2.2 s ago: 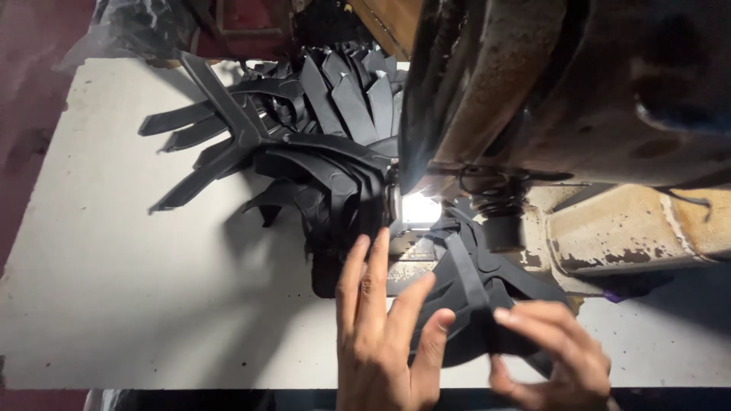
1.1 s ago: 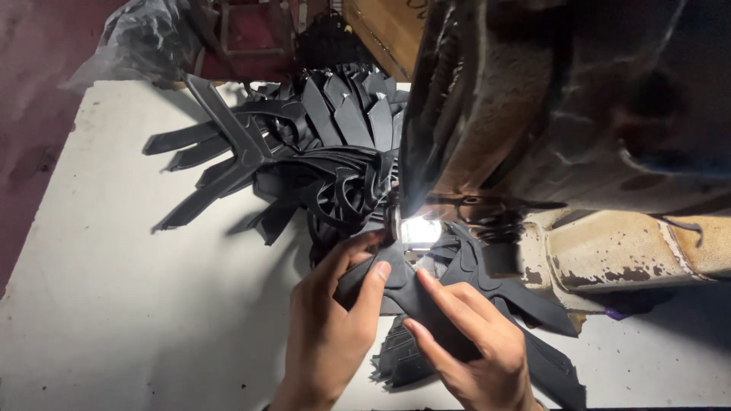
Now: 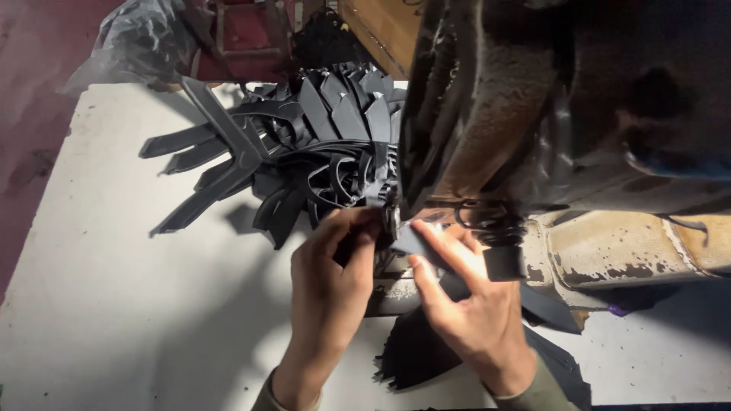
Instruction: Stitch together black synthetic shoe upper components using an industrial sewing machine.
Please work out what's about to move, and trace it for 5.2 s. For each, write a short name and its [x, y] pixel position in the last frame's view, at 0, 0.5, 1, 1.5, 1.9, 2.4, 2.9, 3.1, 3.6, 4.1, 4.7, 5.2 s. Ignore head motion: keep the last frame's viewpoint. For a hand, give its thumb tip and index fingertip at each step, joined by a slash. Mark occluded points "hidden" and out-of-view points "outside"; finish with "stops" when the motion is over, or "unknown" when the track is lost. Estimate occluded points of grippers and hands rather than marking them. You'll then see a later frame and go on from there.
black Y-shaped shoe upper piece: [405, 237] [381, 242] [400, 246] [368, 211] [357, 215] [361, 174] stops
stack of black shoe upper pieces: [480, 314] [480, 314] [480, 314] [480, 314] [480, 314] [494, 306] [500, 314] [496, 317] [519, 303] [544, 332] [529, 332] [534, 326]
left hand: [369, 237]/[380, 217] [318, 243]/[317, 219] [368, 234]/[384, 214] [387, 252]/[385, 231] [401, 262]/[392, 236] [450, 327]/[417, 266] [492, 400]/[486, 317] [494, 365]/[499, 335] [465, 344]/[469, 278] [473, 357]/[492, 287] [471, 348]/[481, 292] [495, 346]/[485, 291]
right hand: [415, 267]/[420, 221] [404, 305]/[401, 256] [405, 298]/[417, 243] [438, 249]/[429, 221] [480, 269]/[482, 264] [513, 357]/[514, 299] [520, 387]/[523, 343] outside/[536, 392] [523, 336]/[522, 260] [541, 359]/[556, 303] [522, 352]/[531, 279] [556, 355]/[541, 274]

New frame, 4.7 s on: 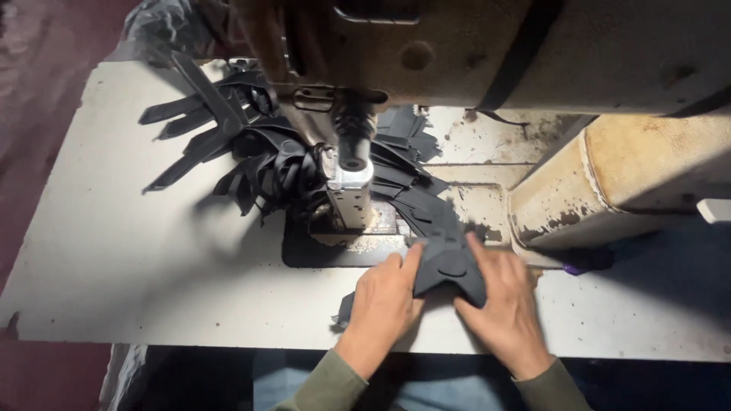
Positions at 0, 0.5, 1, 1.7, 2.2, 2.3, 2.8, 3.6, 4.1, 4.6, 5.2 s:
black Y-shaped shoe upper piece: [448, 260] [461, 258] [451, 258] [459, 252] [360, 297] [361, 298] [356, 261] [333, 203] [333, 185] [340, 176] [316, 177]
stack of black shoe upper pieces: [445, 265] [444, 266] [423, 260] [393, 218] stops
left hand: [409, 293]/[418, 236] [433, 293]/[420, 234] [443, 289]/[407, 235] [382, 252]/[386, 251] [328, 227]/[332, 180] [329, 223]/[330, 172] [327, 172]/[341, 166] [310, 194]/[309, 165] [309, 158]/[317, 139] [299, 164]/[315, 143] [268, 168]/[268, 165]
right hand: [464, 304]/[475, 230] [497, 308]/[488, 228] [457, 292]/[479, 241] [526, 257]/[512, 242] [377, 327]/[376, 283] [365, 322]/[373, 279] [346, 288]/[356, 239] [332, 248]/[346, 194] [322, 221]/[340, 174] [339, 201]/[342, 150] [319, 227]/[329, 178]

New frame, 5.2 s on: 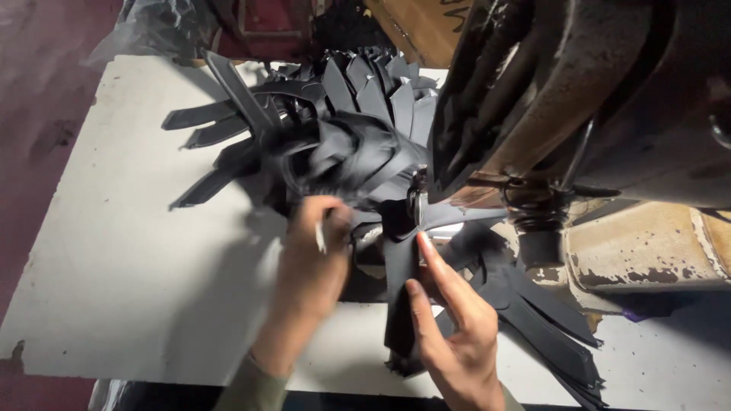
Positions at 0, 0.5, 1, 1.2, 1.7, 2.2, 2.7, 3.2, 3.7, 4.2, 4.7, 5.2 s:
black Y-shaped shoe upper piece: [402, 234] [429, 236] [408, 197] [402, 209] [393, 184] [383, 162] [376, 144] [376, 144] hidden hidden hidden hidden
black Y-shaped shoe upper piece: [503, 291] [503, 291] [503, 291] [503, 291] [503, 291] [500, 298] [457, 365] [439, 326] [433, 266] [441, 248] [446, 232] [429, 243]
left hand: [347, 221]/[340, 214] [402, 217]/[416, 204] [419, 245]/[418, 239] [432, 259]/[423, 230] [446, 304]/[430, 255] [477, 320]/[447, 253] [432, 288]/[426, 234] [412, 272]/[406, 234] [406, 250]/[410, 222] [403, 225]/[421, 198] [407, 231]/[414, 216] [407, 223]/[419, 198]
right hand: [409, 292]/[424, 240] [450, 280]/[445, 231] [465, 245]/[466, 215] [471, 240]/[471, 215] [470, 292]/[436, 238] [502, 336]/[516, 290] [430, 385]/[449, 335] [425, 358]/[437, 301] [430, 311]/[449, 255] [427, 285]/[448, 233] [461, 262]/[474, 214] [432, 296]/[442, 242]

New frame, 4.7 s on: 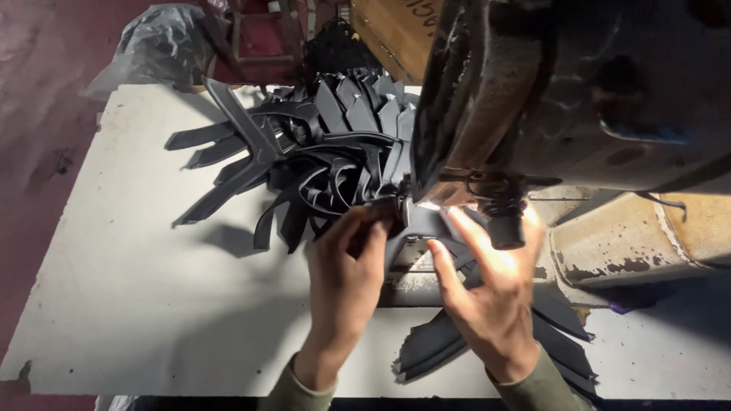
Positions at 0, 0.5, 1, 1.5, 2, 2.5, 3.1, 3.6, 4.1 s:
black Y-shaped shoe upper piece: [418, 226] [404, 237] [412, 235] [381, 210] [375, 221] [374, 210] [382, 192] [378, 180] [378, 180]
black Y-shaped shoe upper piece: [451, 329] [451, 329] [451, 329] [451, 329] [451, 329] [451, 329] [451, 329] [491, 290] [437, 344]
left hand: [386, 228]/[392, 215] [386, 221]/[395, 199] [402, 202]/[406, 205] [391, 241]/[389, 226] [399, 279]/[390, 266] [406, 287]/[396, 285] [419, 281]/[398, 246] [410, 272]/[393, 246] [415, 280]/[402, 230]
right hand: [434, 253]/[442, 209] [411, 287]/[418, 237] [414, 273]/[422, 221] [444, 230]/[447, 213] [428, 278]/[416, 230] [427, 288]/[409, 235] [447, 285]/[414, 234] [501, 318]/[509, 283] [420, 370]/[435, 321]

